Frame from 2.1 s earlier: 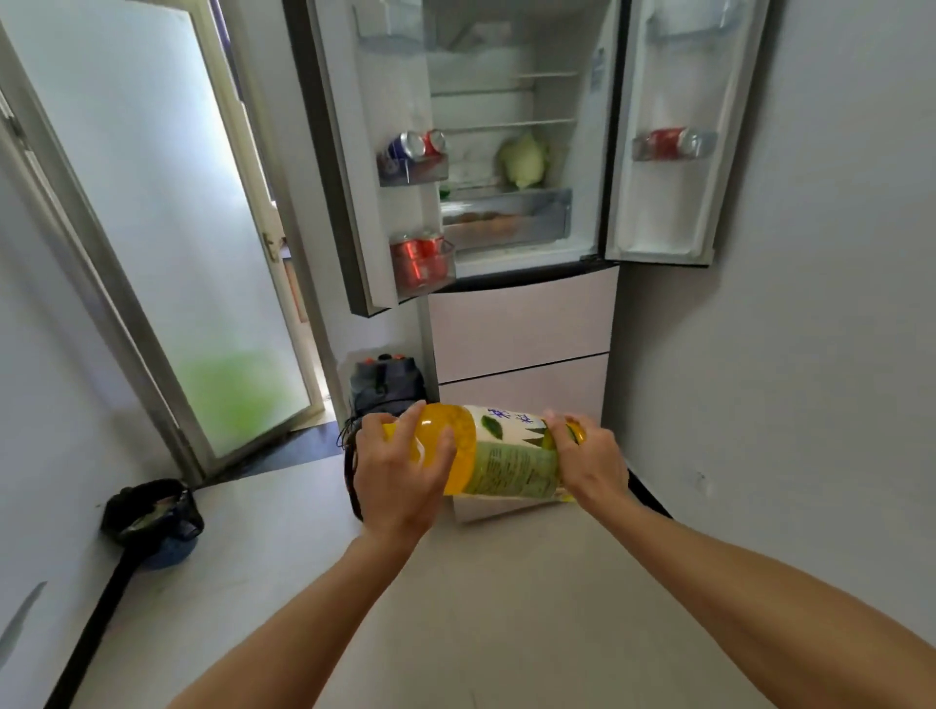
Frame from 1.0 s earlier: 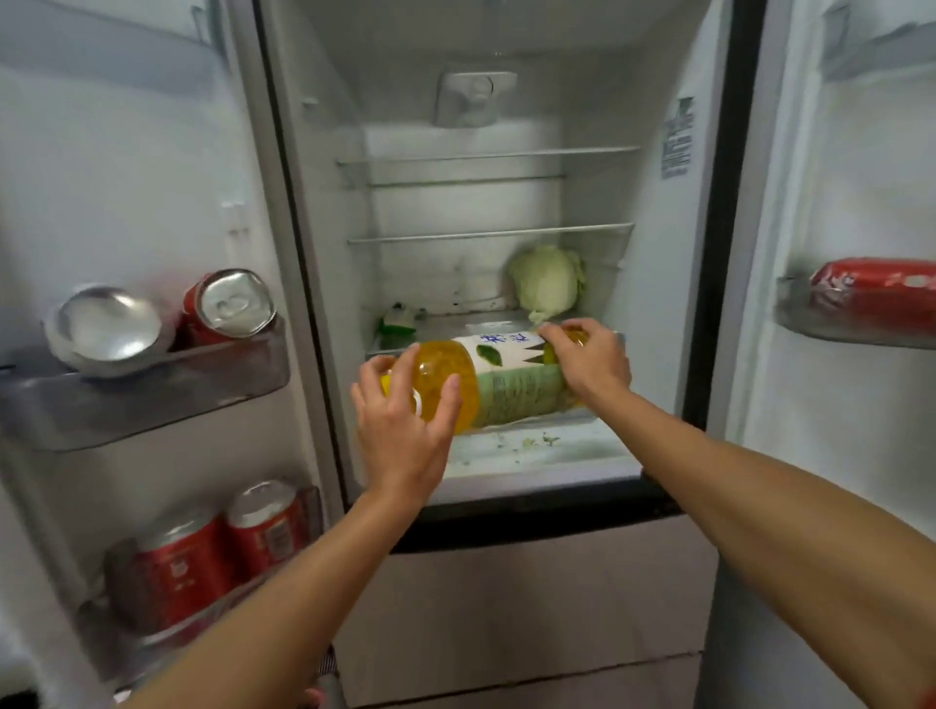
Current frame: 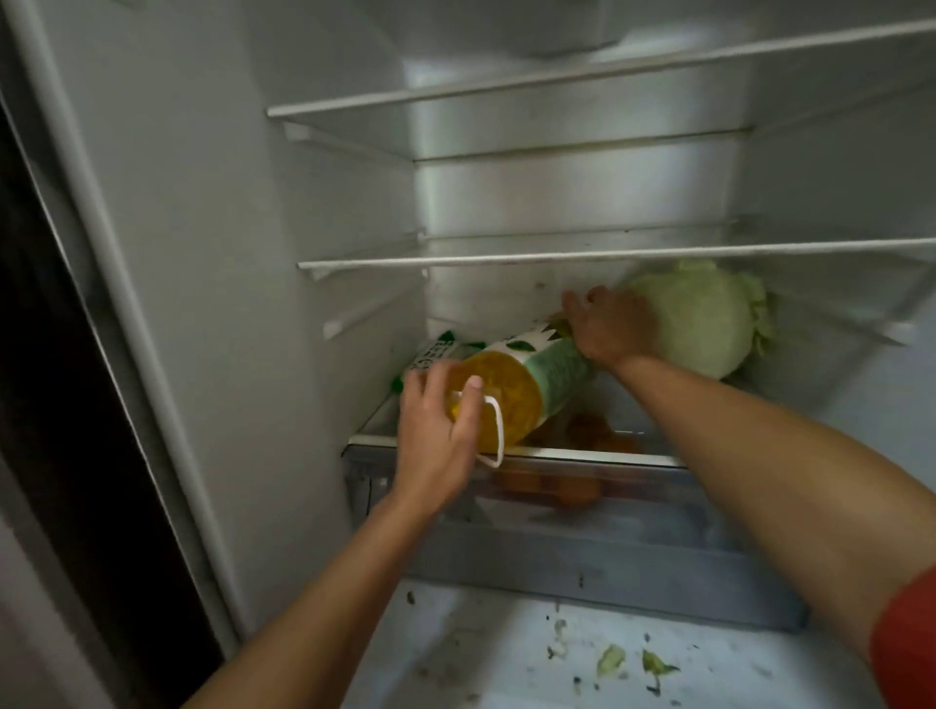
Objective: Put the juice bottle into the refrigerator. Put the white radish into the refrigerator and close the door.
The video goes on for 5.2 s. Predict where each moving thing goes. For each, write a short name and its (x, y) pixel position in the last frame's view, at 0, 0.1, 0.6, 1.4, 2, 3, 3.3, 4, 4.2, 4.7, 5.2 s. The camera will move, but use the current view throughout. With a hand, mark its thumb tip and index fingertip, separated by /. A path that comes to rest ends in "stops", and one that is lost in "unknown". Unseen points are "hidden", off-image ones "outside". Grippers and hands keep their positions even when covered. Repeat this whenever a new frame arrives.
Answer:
juice bottle: (519, 383) (519, 381) (552, 352) (560, 356) (560, 356) hidden hidden hidden hidden hidden hidden
left hand: (471, 377)/(466, 364) (488, 370)/(480, 349) (557, 355)/(529, 325) (495, 449)/(476, 442) outside unknown
right hand: (571, 293)/(590, 308) (553, 297)/(577, 308) (558, 306)/(560, 325) (584, 438)/(598, 423) outside unknown

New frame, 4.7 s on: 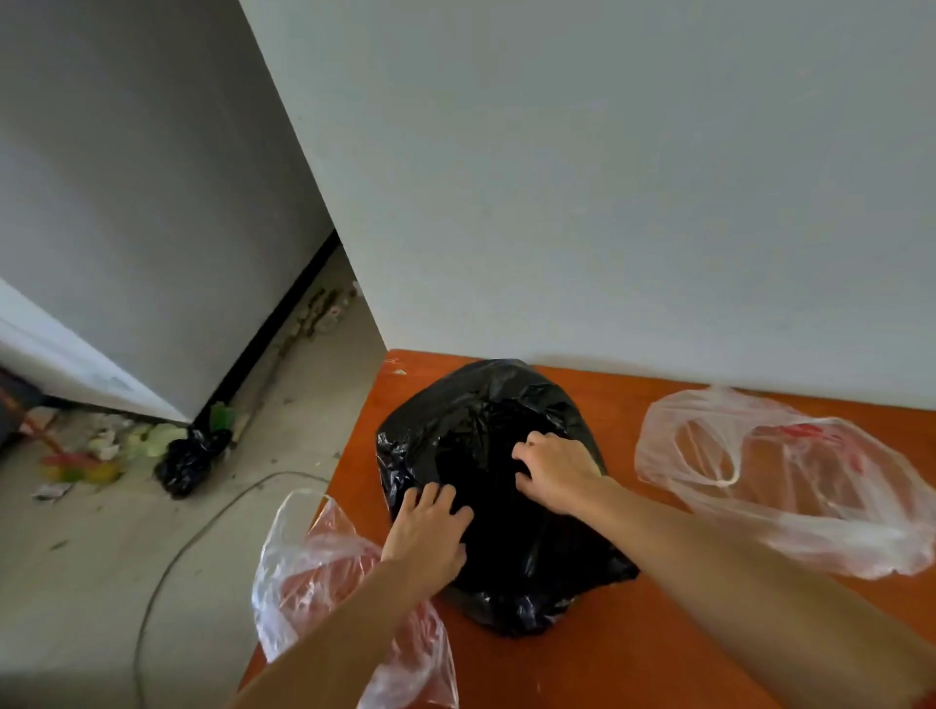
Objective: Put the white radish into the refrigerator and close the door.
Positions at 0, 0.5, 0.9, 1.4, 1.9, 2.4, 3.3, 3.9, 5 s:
white radish: hidden (449, 406) (449, 406) (422, 432) (471, 362) (467, 366) (483, 337) (910, 465) hidden
black plastic bag: (497, 494) (471, 481) (469, 476) (464, 490) (476, 506) (463, 483) (493, 504) (493, 504) hidden
left hand: (464, 539)/(467, 501) (414, 442)/(416, 394) (409, 406)/(407, 424) (377, 443)/(379, 445) (424, 473)/(433, 448) (470, 327)/(453, 311) (407, 274)/(415, 294) (687, 416)/(684, 395) unknown
right hand: (516, 470)/(517, 452) (486, 412)/(475, 372) (487, 419)/(480, 383) (444, 429)/(429, 412) (454, 376)/(486, 339) (490, 443)/(524, 389) (459, 365)/(498, 323) (839, 539)/outside unknown

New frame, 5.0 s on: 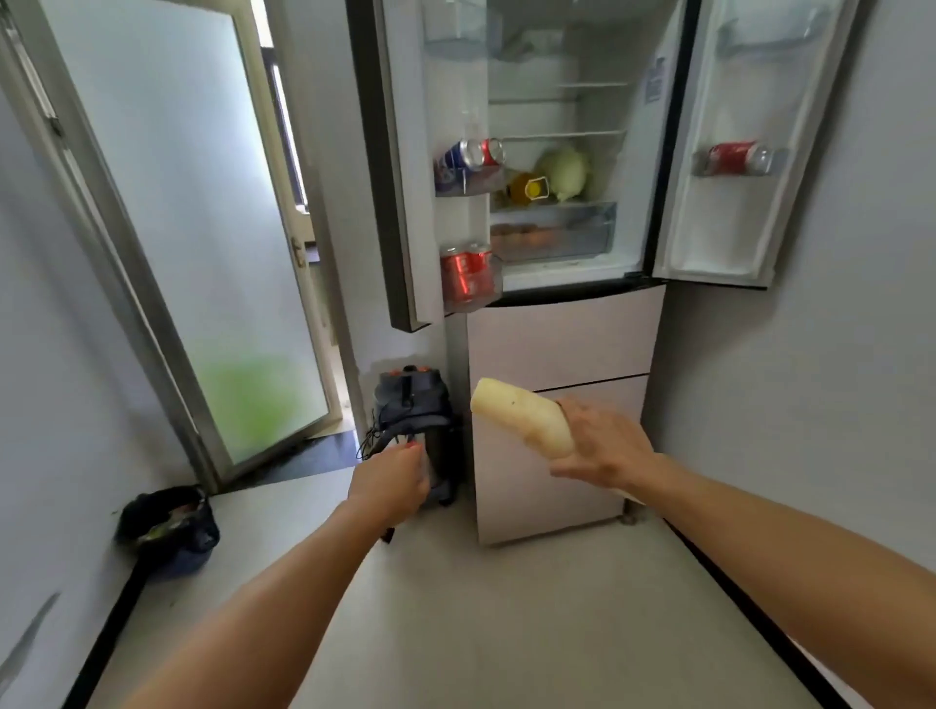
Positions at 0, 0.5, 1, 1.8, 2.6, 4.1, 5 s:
white radish: (535, 422) (624, 271) (615, 164) (556, 113) (552, 115) stops
left hand: (421, 469)/(414, 471) (547, 297)/(539, 295) (569, 198)/(562, 196) (541, 131)/(529, 134) (530, 135)/(529, 132) (534, 229)/(529, 233) (428, 195)/(410, 196)
right hand: (547, 469)/(552, 409) (625, 297)/(636, 256) (622, 181)/(629, 153) (561, 122)/(563, 99) (563, 114)/(563, 107) (559, 221)/(552, 212) (492, 266)/(493, 273)

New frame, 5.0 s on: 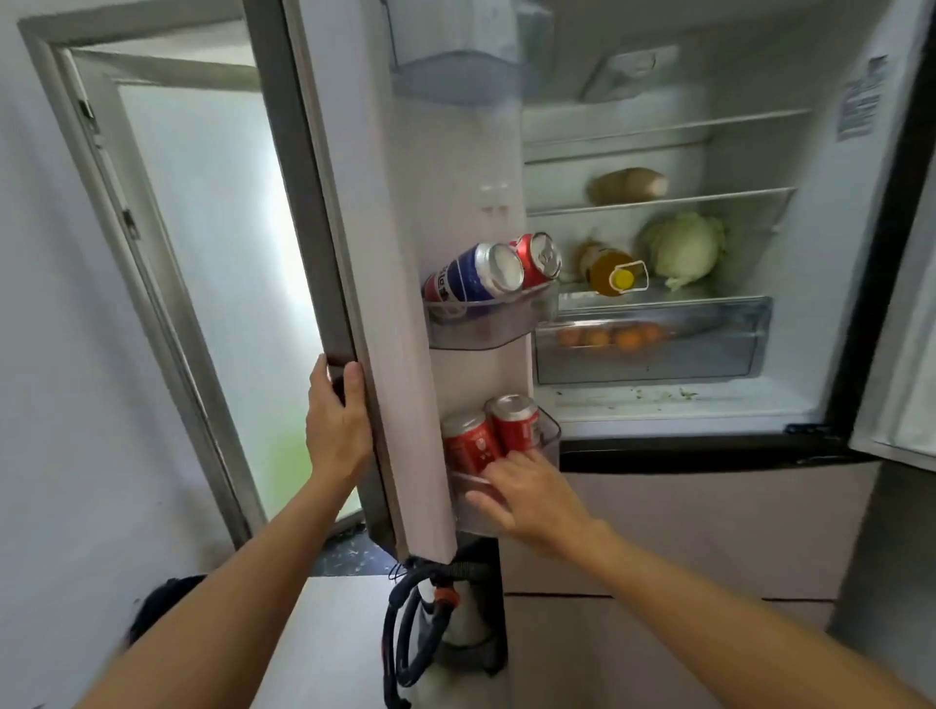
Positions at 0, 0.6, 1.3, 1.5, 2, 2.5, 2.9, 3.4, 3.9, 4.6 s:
left refrigerator door: (409, 278) (576, 265) (546, 226) (534, 227) (535, 237) (533, 224) stops
right refrigerator door: (907, 344) (907, 344) (907, 344) (907, 344) (907, 344) (907, 344) (907, 344) outside outside (803, 218)
left hand: (346, 364)/(335, 355) (607, 382)/(567, 361) (603, 334)/(583, 297) (602, 334)/(586, 295) (591, 332)/(583, 296) (840, 339)/(845, 325) outside outside (809, 325)/(798, 292) (733, 290)/(718, 250)
right hand: (467, 491)/(482, 488) (677, 390)/(661, 386) (652, 352)/(648, 312) (648, 341)/(646, 305) (634, 336)/(636, 296) (915, 356)/(922, 323) outside outside outside (770, 376)/(759, 335)

